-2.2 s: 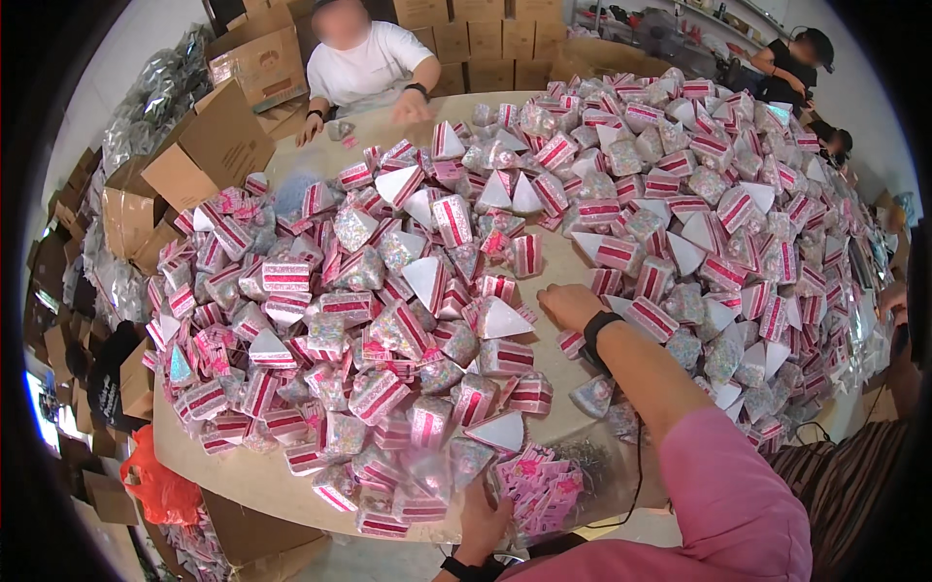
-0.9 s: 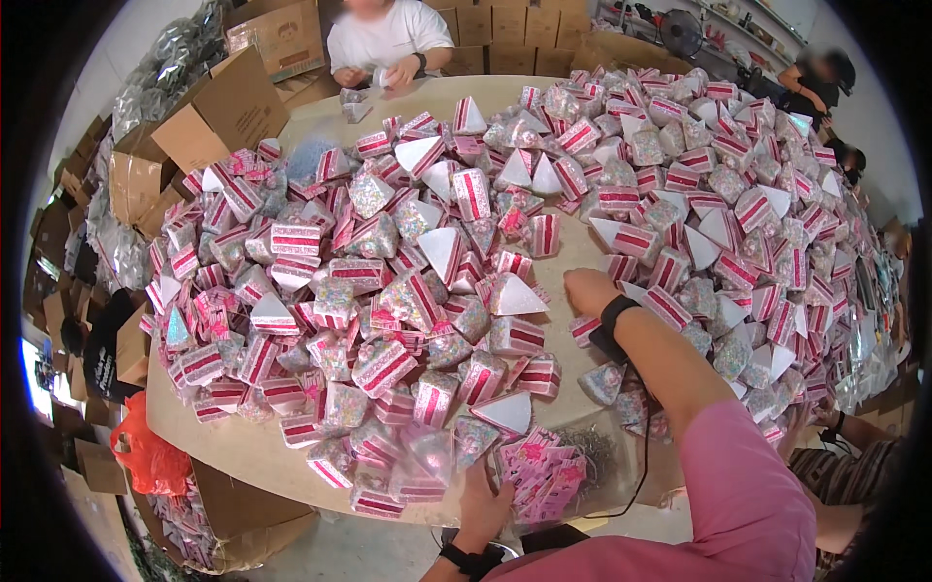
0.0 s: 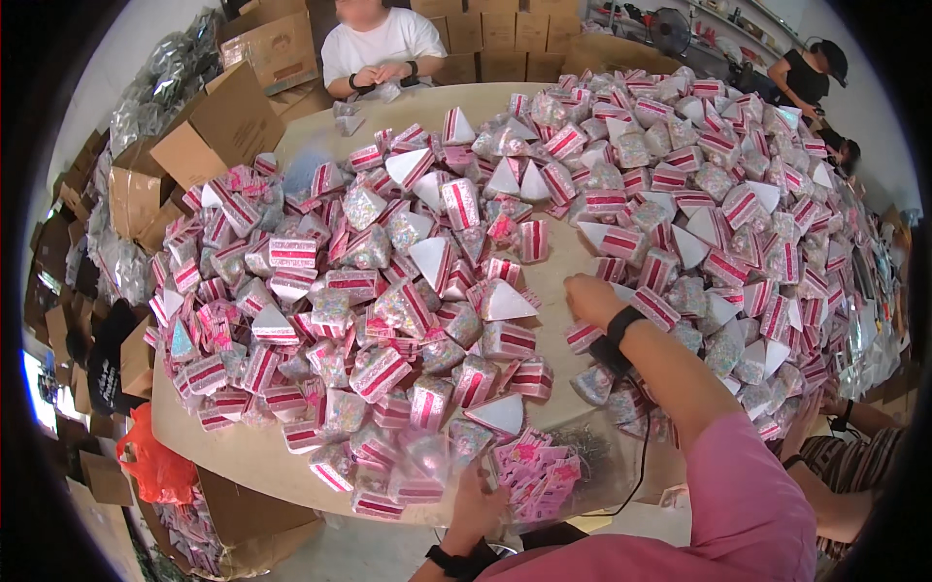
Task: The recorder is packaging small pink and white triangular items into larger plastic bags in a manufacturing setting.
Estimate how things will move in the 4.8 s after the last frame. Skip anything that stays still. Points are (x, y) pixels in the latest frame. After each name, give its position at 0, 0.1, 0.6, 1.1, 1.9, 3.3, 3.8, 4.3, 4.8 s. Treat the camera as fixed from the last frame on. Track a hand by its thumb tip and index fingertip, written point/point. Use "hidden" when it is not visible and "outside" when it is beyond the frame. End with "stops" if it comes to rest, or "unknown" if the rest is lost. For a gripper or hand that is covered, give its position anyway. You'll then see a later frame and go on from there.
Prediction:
left hand: (505, 488)/(485, 459) (498, 493)/(480, 467) (559, 278)/(555, 275) (547, 304)/(549, 298) (536, 304)/(539, 298) (536, 283)/(531, 287) (506, 317)/(507, 312) (504, 487)/(502, 486) (575, 547)/(573, 545)
right hand: (576, 296)/(573, 292) (582, 299)/(580, 297) (617, 440)/(614, 428) (614, 517)/(615, 514) (603, 526)/(606, 523) (613, 524)/(614, 525) (586, 530)/(584, 532) (558, 538)/(555, 528) (587, 558)/(583, 553)

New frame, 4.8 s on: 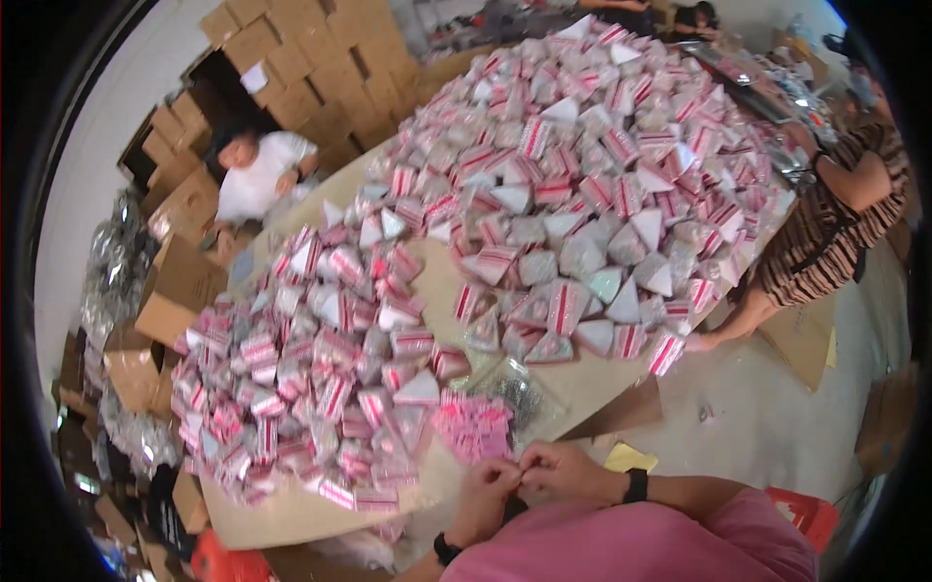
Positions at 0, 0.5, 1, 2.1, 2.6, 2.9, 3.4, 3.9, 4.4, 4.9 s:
pink paper hang tag: hidden hidden hidden hidden hidden hidden hidden (555, 465) (579, 469) (538, 458)
left hand: (518, 473)/(517, 472) (532, 474)/(532, 475) (531, 457)/(531, 448) (488, 398)/(494, 403) (505, 425)/(507, 424) (512, 435)/(515, 431) (511, 433)/(508, 436) (514, 467)/(514, 466) (533, 581)/outside (554, 566)/(554, 567)
right hand: (525, 476)/(523, 474) (549, 459)/(551, 460) (597, 426)/(600, 426) (538, 404)/(541, 405) (521, 412)/(523, 417) (524, 413)/(522, 418) (530, 423)/(521, 419) (534, 436)/(535, 443) (546, 434)/(558, 443) (510, 432)/(521, 440)

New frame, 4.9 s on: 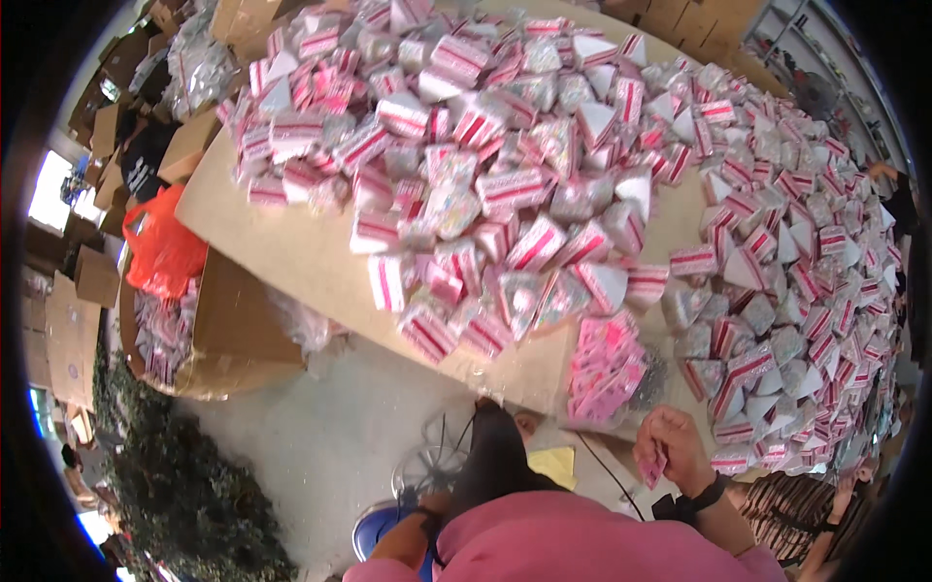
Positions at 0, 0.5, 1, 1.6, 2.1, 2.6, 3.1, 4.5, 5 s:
pink paper hang tag: (652, 466) (669, 457) (698, 472) (707, 469) (711, 518) (634, 512) (624, 502) (622, 487) (619, 495)
right hand: (656, 420)/(651, 435) (661, 422)/(657, 434) (694, 437)/(691, 453) (714, 435)/(708, 446) (736, 489)/(734, 478) (657, 472)/(650, 472) (633, 462)/(632, 455) (621, 446)/(621, 447) (619, 449)/(619, 448)

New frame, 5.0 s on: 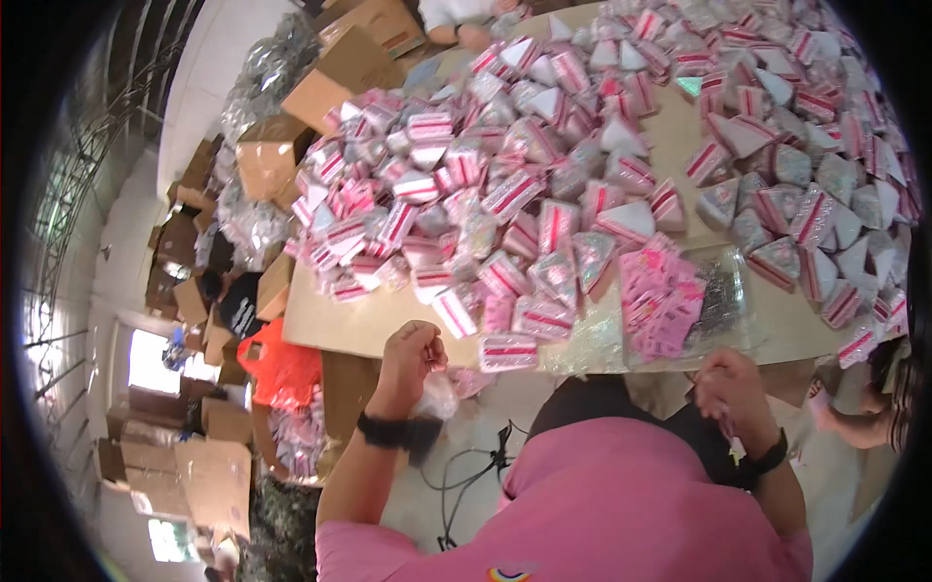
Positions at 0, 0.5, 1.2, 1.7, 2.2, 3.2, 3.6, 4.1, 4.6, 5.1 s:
pink and white cake-slice ornament: (666, 205) (666, 205) (666, 205) (664, 214) (614, 152) (622, 200) (624, 220) (699, 292) (705, 292) (706, 296)
left hand: (432, 334)/(438, 340) (701, 385)/(723, 344) (723, 368)/(707, 378) (668, 223)/(659, 190) (597, 190)/(608, 162) (694, 188)/(679, 192) (619, 262)/(624, 234) (710, 330)/(689, 269) stops
right hand: (705, 377)/(707, 376) (715, 360)/(714, 363) (726, 378)/(728, 369) (724, 379)/(728, 371) (727, 377)/(727, 373) (701, 380)/(695, 378) (709, 362)/(704, 361) (736, 348)/(733, 339) stops

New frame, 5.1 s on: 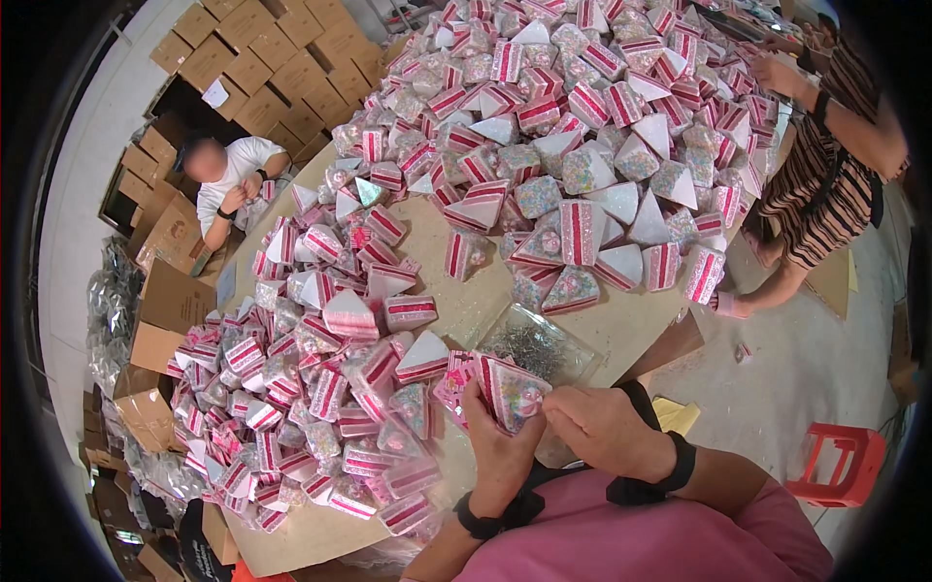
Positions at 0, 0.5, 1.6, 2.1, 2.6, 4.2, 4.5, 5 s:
pink paper hang tag: hidden hidden (589, 448) (578, 447) (549, 432) hidden hidden hidden
pink paper hang tag: hidden hidden hidden hidden hidden hidden (472, 378) (454, 383)
left hand: (540, 410)/(486, 374) (541, 405)/(485, 375) (528, 406)/(473, 373) (529, 408)/(479, 375) (522, 411)/(467, 379) (499, 377)/(491, 366) (479, 374)/(468, 369) (447, 370)/(444, 377)
right hand: (553, 417)/(558, 412) (555, 413)/(561, 407) (544, 402)/(531, 371) (537, 401)/(526, 368) (531, 404)/(518, 375) (545, 372)/(541, 369) (540, 360)/(542, 356) (528, 348)/(535, 347)

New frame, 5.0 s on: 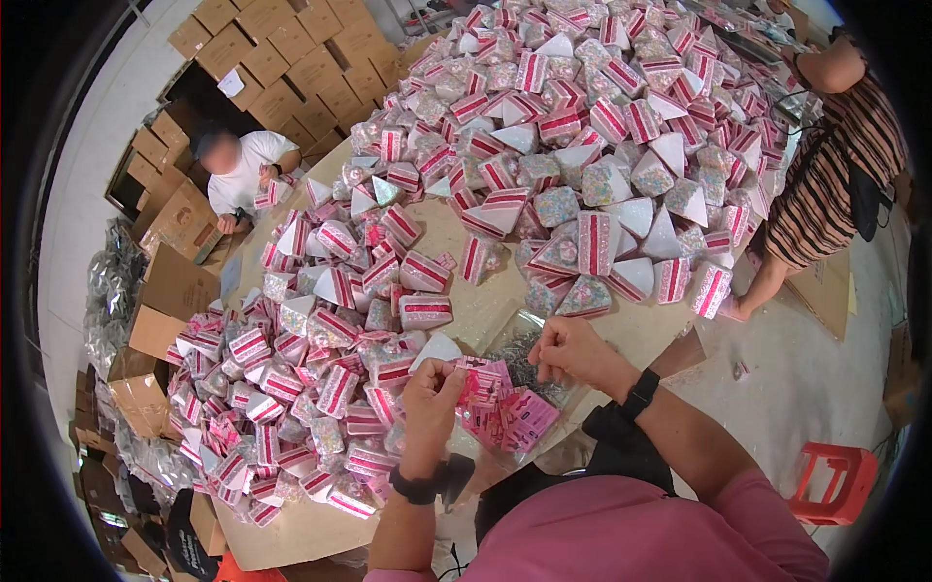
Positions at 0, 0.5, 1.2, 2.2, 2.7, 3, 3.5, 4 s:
pink paper hang tag: (466, 384) (493, 383) (467, 397) (491, 381) (495, 382) (512, 412) (528, 433) (521, 420)
left hand: (460, 371)/(457, 378) (469, 381)/(478, 372) (433, 385)/(489, 364) (489, 406)/(473, 386) (509, 401)/(504, 401) (525, 425)/(525, 390) (528, 442)/(541, 414) (528, 425)/(520, 428)
right hand: (541, 353)/(547, 353) (534, 373)/(542, 372) (533, 377)/(538, 380) (532, 386)/(536, 384) (530, 392)/(525, 395) (526, 420)/(523, 429) (532, 438)/(526, 443) (527, 436)/(526, 426)

